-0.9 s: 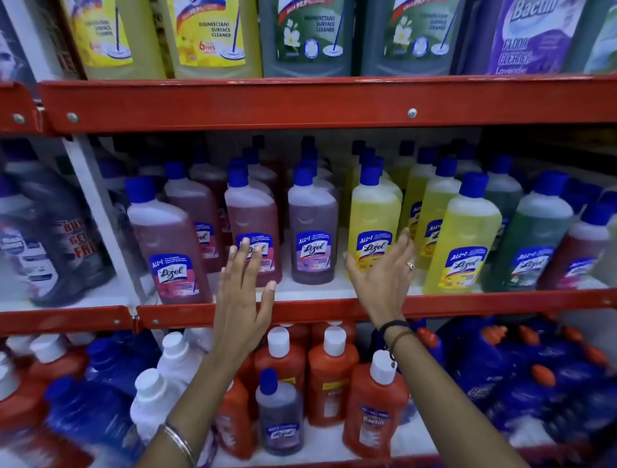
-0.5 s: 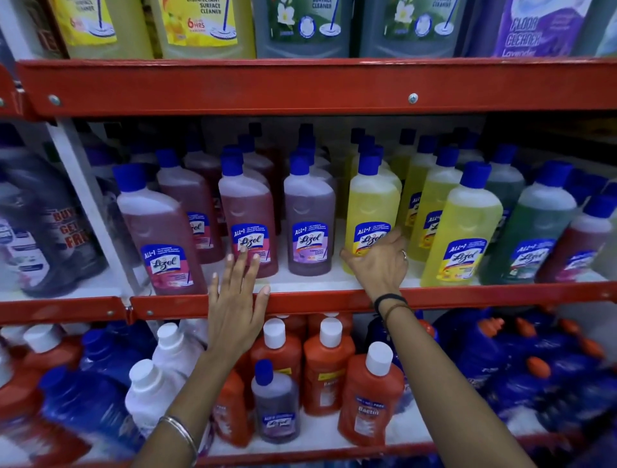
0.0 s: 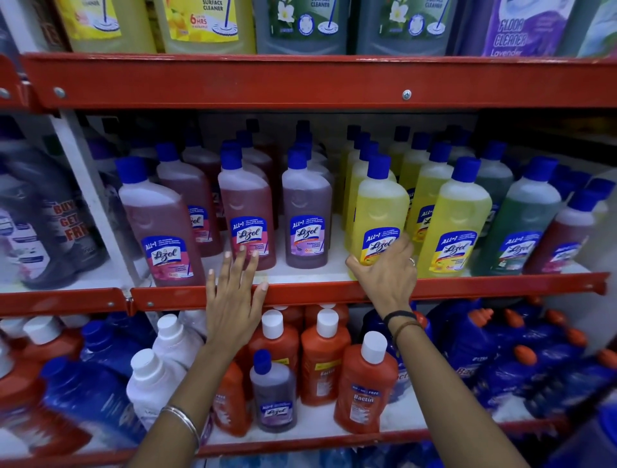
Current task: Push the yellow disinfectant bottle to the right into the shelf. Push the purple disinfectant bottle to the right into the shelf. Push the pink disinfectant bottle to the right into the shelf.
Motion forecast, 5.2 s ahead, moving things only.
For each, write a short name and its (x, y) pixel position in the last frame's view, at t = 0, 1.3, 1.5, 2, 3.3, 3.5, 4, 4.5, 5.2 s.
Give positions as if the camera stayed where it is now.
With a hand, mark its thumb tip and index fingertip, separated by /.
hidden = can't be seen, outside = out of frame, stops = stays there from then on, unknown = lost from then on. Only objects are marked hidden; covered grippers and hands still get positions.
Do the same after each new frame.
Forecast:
purple Lizol disinfectant bottle: (307, 212) (311, 212) (313, 216) (315, 224) stops
pink Lizol disinfectant bottle: (247, 213) (247, 213) (247, 213) (247, 213) (242, 220) (240, 223) (235, 227) stops
left hand: (263, 283)/(254, 255) (259, 304)/(243, 267) (259, 306)/(243, 269) (253, 310)/(241, 272) (219, 319)/(210, 284) (223, 321)/(212, 284) (232, 294)/(211, 243) (242, 283)/(226, 253) (301, 275)/(285, 241)
right hand: (350, 256)/(401, 237) (282, 253)/(330, 229) (285, 260)/(333, 236) (287, 271)/(336, 249) (217, 262)/(276, 227) (213, 263)/(270, 236) (255, 257)/(252, 254) (308, 268)/(296, 258) (337, 260)/(336, 242)

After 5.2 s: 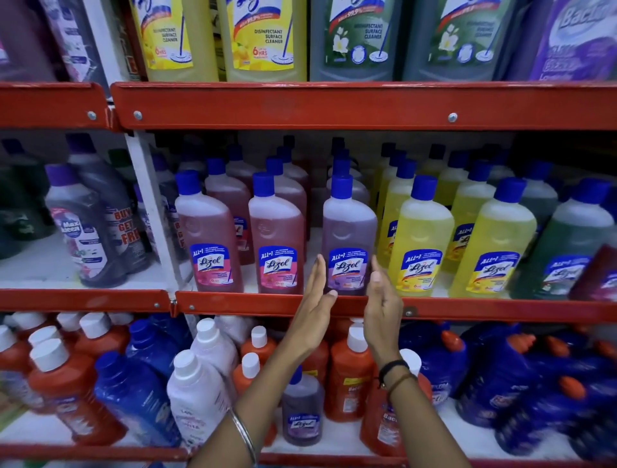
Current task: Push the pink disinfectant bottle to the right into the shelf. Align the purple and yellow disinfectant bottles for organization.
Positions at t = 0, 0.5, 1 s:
left hand: (337, 287)/(322, 254) (361, 287)/(350, 261) (417, 306)/(389, 259)
right hand: (374, 274)/(371, 257) (434, 287)/(418, 267) (463, 276)/(443, 254)

